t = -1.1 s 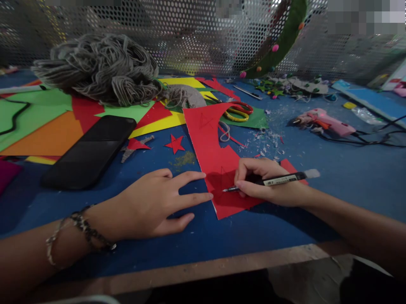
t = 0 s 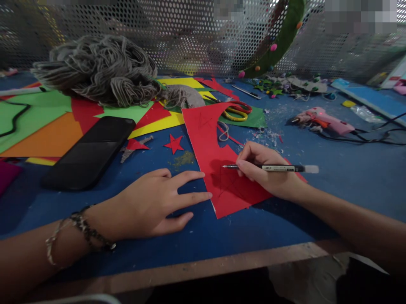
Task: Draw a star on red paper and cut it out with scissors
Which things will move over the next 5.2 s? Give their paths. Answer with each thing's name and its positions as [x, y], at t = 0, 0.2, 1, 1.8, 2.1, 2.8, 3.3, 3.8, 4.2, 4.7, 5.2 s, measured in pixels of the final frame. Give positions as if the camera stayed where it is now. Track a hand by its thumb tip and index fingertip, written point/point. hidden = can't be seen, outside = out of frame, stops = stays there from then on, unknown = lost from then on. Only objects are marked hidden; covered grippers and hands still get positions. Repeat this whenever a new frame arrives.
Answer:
black and white pen: [271, 168] [268, 169] [270, 180] [271, 188] [282, 161] [304, 161] [280, 166] [269, 163] [295, 150] [277, 183] [297, 204]
large red paper sheet with a curved cutout: [219, 167] [219, 167] [219, 167] [219, 167] [219, 167] [219, 167] [219, 167] [219, 167] [226, 163] [220, 155] [225, 171]
left hand: [190, 209]/[210, 198] [191, 209]/[211, 198] [191, 209]/[211, 197] [191, 210]/[212, 198] [190, 209]/[211, 197] [192, 184]/[202, 172] [204, 184]/[206, 178] [218, 228]/[227, 205] [216, 205]/[211, 182] [202, 182]/[202, 159] [205, 191]/[204, 171]
right hand: [237, 162]/[246, 168] [236, 163]/[244, 169] [235, 177]/[243, 182] [235, 191]/[246, 195] [248, 161]/[260, 169] [280, 151]/[261, 153] [246, 169]/[245, 173] [233, 168]/[244, 172] [253, 144]/[249, 142] [252, 168]/[252, 171] [254, 187]/[252, 187]

